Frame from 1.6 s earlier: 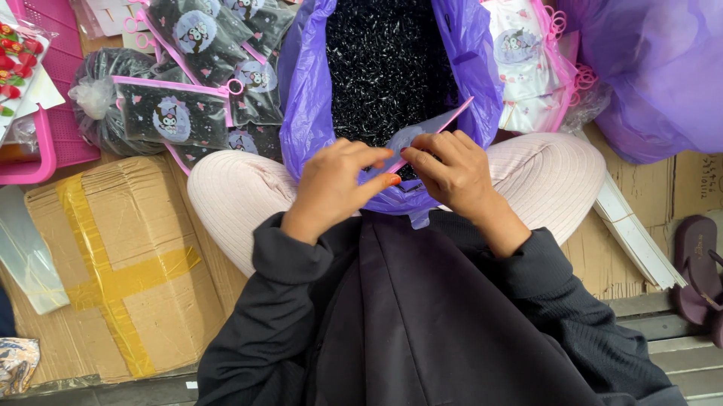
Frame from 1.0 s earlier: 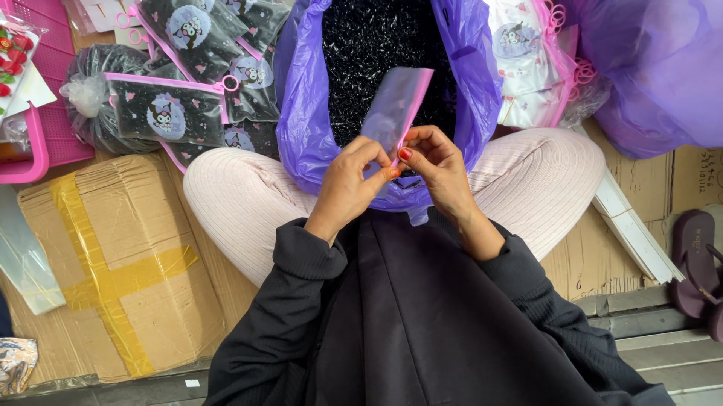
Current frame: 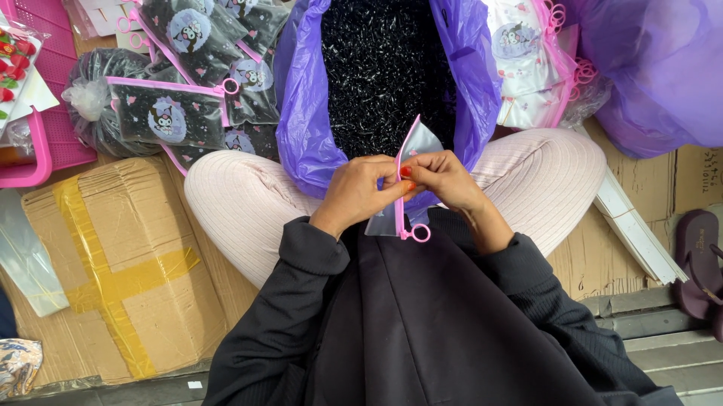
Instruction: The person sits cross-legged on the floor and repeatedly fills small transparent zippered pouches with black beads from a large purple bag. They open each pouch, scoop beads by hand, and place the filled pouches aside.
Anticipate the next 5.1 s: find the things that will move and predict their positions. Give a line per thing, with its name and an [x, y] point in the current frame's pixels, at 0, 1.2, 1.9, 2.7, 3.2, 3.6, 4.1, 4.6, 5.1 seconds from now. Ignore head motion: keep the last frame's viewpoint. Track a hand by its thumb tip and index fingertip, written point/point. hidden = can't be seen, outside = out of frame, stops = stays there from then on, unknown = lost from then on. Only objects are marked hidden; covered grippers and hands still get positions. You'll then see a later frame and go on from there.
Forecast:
clear pouch with pink zipper: [407, 178] [400, 159] [347, 141] [302, 141] [304, 143] [303, 143] [310, 140] stops
left hand: [409, 185]/[380, 191] [374, 149]/[380, 157] [311, 159]/[327, 119] [272, 172]/[276, 130] [276, 174]/[280, 134] [272, 176]/[281, 136] [276, 172]/[286, 133] stops
right hand: [400, 167]/[395, 172] [422, 137]/[437, 124] [424, 102]/[408, 98] [414, 109]/[426, 88] [417, 163]/[409, 139] [399, 109]/[399, 56] [427, 89]/[426, 88] [420, 134]/[431, 125] [413, 118]/[419, 114]

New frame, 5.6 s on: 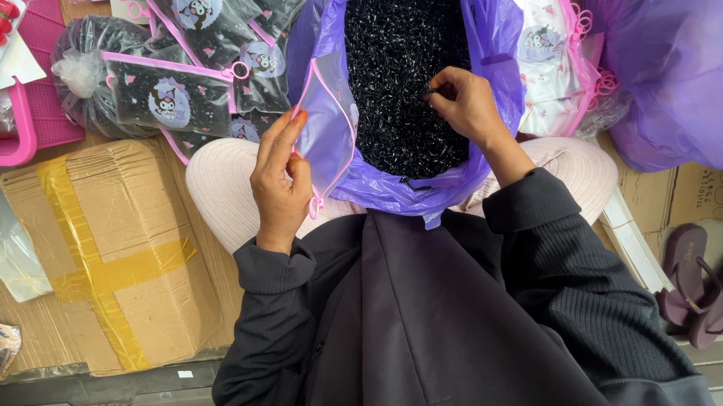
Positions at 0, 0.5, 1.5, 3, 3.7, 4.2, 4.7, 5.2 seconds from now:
clear pouch with pink zipper: [324, 129] [325, 130] [324, 130] [418, 84] [402, 109] [393, 105] [390, 104] [413, 119]
handful of black beads: hidden hidden [421, 90] [437, 102] [409, 102] [420, 107] [406, 107] [416, 120]
left hand: [289, 156]/[304, 118] [289, 159]/[305, 119] [289, 160]/[302, 116] [412, 124]/[445, 89] [366, 94]/[389, 87] [378, 112]/[380, 91] [363, 103]/[373, 94] [415, 129]/[413, 92]
right hand: [431, 96]/[433, 92] [374, 142]/[376, 76] [424, 111]/[412, 70] [410, 102]/[412, 79] [431, 117]/[415, 85] [444, 94]/[429, 67] [462, 109]/[449, 79] [407, 119]/[403, 89]

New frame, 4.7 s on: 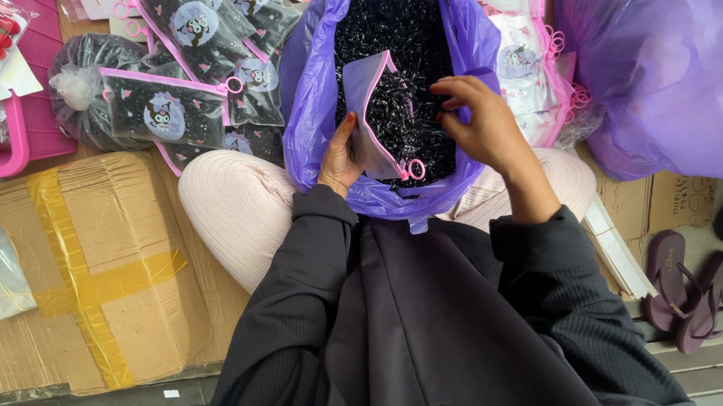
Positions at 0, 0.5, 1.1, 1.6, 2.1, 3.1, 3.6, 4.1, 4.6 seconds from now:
clear pouch with pink zipper: [377, 116] [399, 128] [406, 125] [390, 121] [383, 115] [397, 123] [379, 119] [387, 121] [399, 132]
handful of black beads: [392, 118] [401, 129] [404, 129] [399, 124] [393, 118] [398, 122] [381, 119] [389, 118] [399, 128]
left hand: [351, 115]/[361, 107] [400, 138]/[398, 104] [403, 124]/[393, 89] [377, 121]/[381, 115] [368, 115]/[368, 117] [381, 117]/[391, 118] [350, 125]/[374, 123] [349, 120]/[389, 120] [347, 104]/[407, 110]
right hand: [443, 118]/[430, 90] [392, 128]/[388, 101] [417, 143]/[405, 120] [410, 137]/[399, 122] [432, 128]/[429, 111] [408, 150]/[397, 141] [451, 107]/[446, 99] [410, 161]/[391, 143] [413, 142]/[420, 148]

